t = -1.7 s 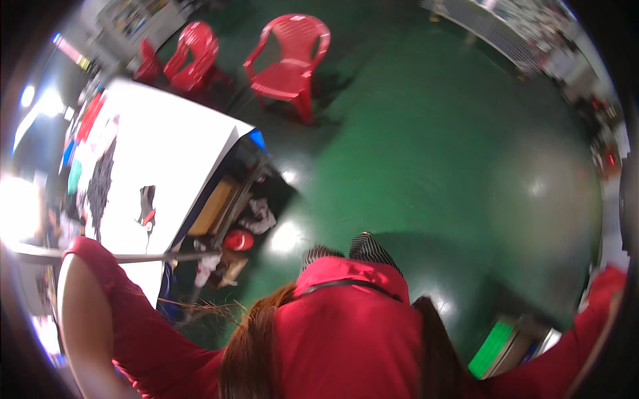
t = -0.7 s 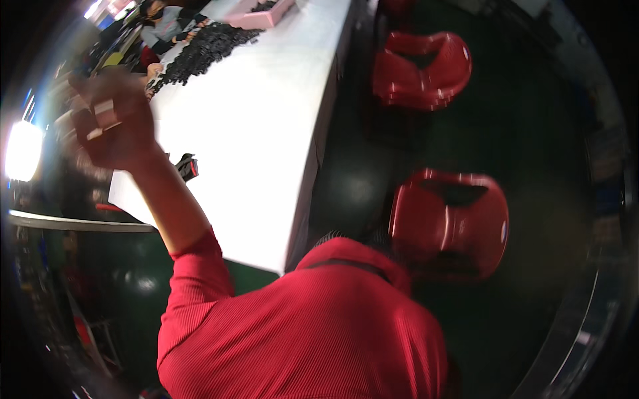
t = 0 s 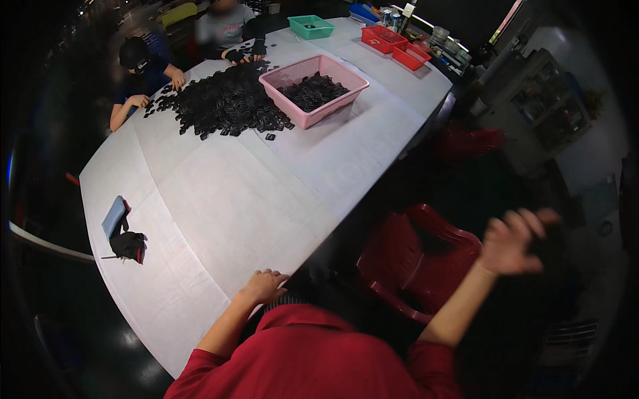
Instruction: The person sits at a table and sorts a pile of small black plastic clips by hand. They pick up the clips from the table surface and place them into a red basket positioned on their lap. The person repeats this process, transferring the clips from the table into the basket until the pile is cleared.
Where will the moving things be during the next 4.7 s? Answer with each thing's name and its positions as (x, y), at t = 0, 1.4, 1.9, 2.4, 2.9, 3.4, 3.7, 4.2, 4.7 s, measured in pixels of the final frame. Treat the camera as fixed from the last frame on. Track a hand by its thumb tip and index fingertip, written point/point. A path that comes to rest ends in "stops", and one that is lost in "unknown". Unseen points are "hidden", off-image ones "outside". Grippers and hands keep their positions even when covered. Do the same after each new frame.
red plastic basket: (410, 56) (417, 59) (416, 71) (399, 98) (411, 131) (404, 131) (385, 138) (378, 143) (378, 143)
red plastic armchair: (419, 261) hidden hidden hidden (371, 290) (361, 304) (355, 311) (341, 277) hidden
left hand: (287, 287)/(288, 274) (392, 126)/(389, 118) (394, 124)/(392, 115) (369, 238)/(374, 237) (382, 293)/(384, 295) (364, 297)/(365, 302) (348, 308)/(352, 311) (342, 278)/(340, 289) (313, 130)/(316, 133)
right hand: (509, 248)/(512, 195) (415, 75)/(422, 63) (415, 79)/(416, 76) (393, 116)/(390, 109) (376, 120)/(377, 110) (380, 139)/(370, 131) (367, 171)/(355, 163) (344, 114)/(339, 101) (334, 109)/(324, 109)

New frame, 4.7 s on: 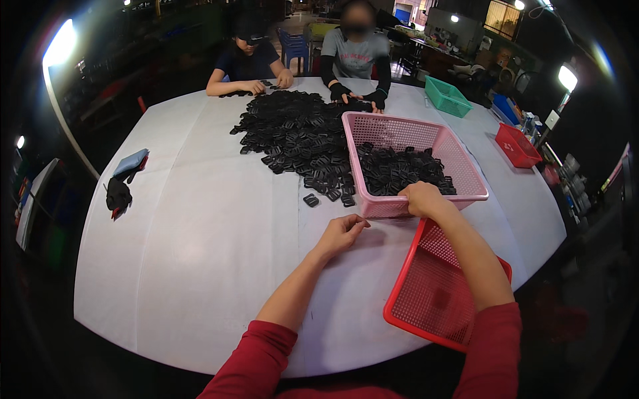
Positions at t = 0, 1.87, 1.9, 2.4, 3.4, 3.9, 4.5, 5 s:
red plastic basket: (444, 287) (444, 287) (444, 287) (444, 287) (418, 245) (414, 267) (419, 293) (401, 254)
left hand: (365, 221)/(368, 227) (369, 240)/(370, 219) (368, 240)/(370, 219) (367, 239)/(369, 220) (298, 269)/(303, 260) (253, 162)/(235, 159) (265, 139)/(262, 133) (361, 153)/(355, 122)
right hand: (413, 205)/(400, 198) (442, 186)/(433, 182) (439, 183)/(432, 179) (483, 217)/(485, 187) (482, 280)/(477, 277) (479, 304)/(478, 298) (480, 300)/(481, 295) (425, 197)/(424, 170)

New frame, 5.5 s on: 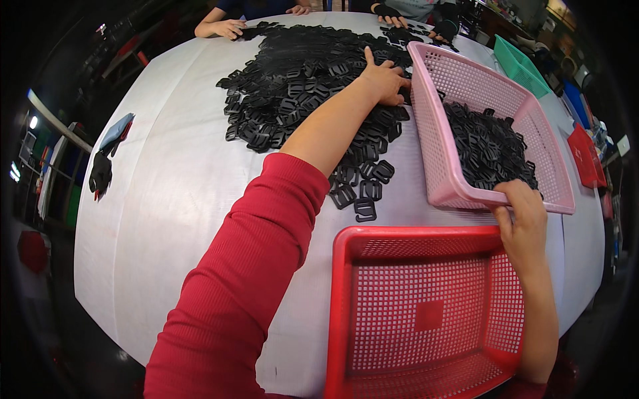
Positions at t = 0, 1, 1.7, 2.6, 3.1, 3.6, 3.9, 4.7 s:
red plastic basket: (427, 312) (427, 312) (427, 312) (464, 336) (447, 381) outside outside outside
pink basket of black clips: (486, 132) (487, 135) (487, 138) (500, 154) stops
left hand: (397, 101)/(402, 86) (382, 129)/(391, 123) (408, 136)/(410, 116) (352, 138)/(349, 118) (351, 246)/(357, 226) outside outside outside
right hand: (498, 208)/(501, 193) (502, 219)/(505, 204) (503, 231)/(509, 199) (513, 392)/(537, 366) outside outside outside outside

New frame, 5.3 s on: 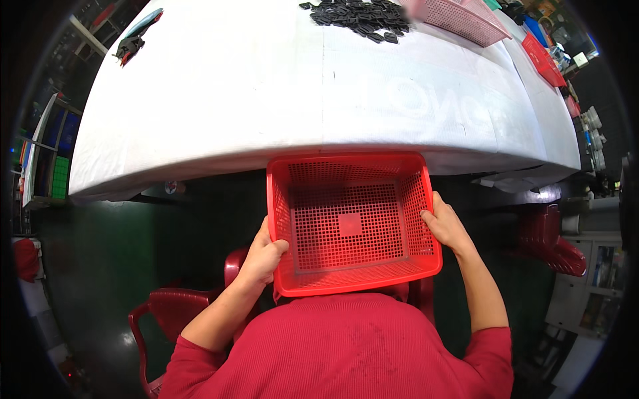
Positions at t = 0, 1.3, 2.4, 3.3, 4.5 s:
bunch of black plastic clips: hidden (361, 33) (368, 59) (360, 72) (382, 86)
left hand: (287, 247)/(289, 209) (233, 127)/(232, 102) (333, 54)/(343, 45) (360, 75)/(363, 61) (386, 75)/(382, 71)
right hand: (425, 212)/(424, 201) (399, 30)/(412, 24) (393, 57)/(390, 51) (389, 76)/(389, 71) (422, 96)/(424, 85)

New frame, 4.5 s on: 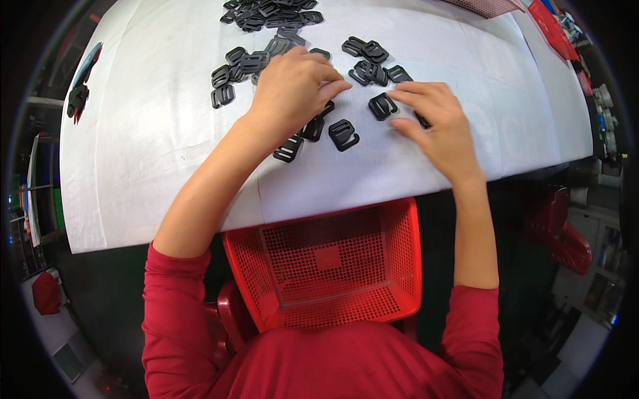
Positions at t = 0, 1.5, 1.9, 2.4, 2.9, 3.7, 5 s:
bunch of black plastic clips: (344, 100) (349, 99) (349, 99) (346, 107) (342, 158) (330, 251) (336, 259)
bunch of black plastic clips: (255, 66) (255, 66) (255, 66) (255, 66) (255, 66) (281, 54) (323, 109)
left hand: (346, 86)/(340, 80) (291, 53)/(297, 39) (274, 98)/(284, 75) (343, 167)/(329, 82) (339, 191)/(337, 125) (290, 70)/(287, 43) (286, 105)/(280, 97)
right hand: (398, 115)/(401, 97) (401, 54)/(413, 60) (405, 77)/(401, 53) (376, 81)/(383, 44) (346, 139)/(337, 113) (319, 214)/(305, 198) (363, 69)/(356, 55)

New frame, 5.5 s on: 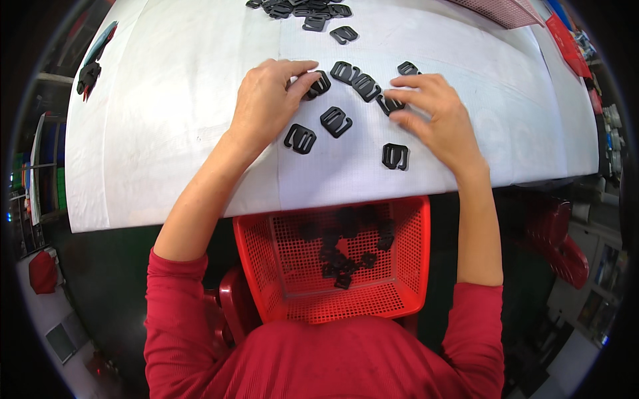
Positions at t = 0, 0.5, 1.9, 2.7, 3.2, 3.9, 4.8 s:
bunch of black plastic clips: hidden hidden (312, 5) (336, 81) (329, 101) (325, 101) (328, 109)
left hand: (311, 78)/(316, 66) (314, 79)/(335, 61) (265, 10)/outside (323, 133)/(346, 115) (299, 130)/(312, 106) (291, 107)/(288, 84) (291, 93)/(295, 83)
right hand: (398, 106)/(394, 90) (394, 157)/(392, 136) (341, 86)/(356, 29) (377, 122)/(369, 96) (353, 153)/(353, 134) (321, 118)/(317, 93) (346, 124)/(347, 107)

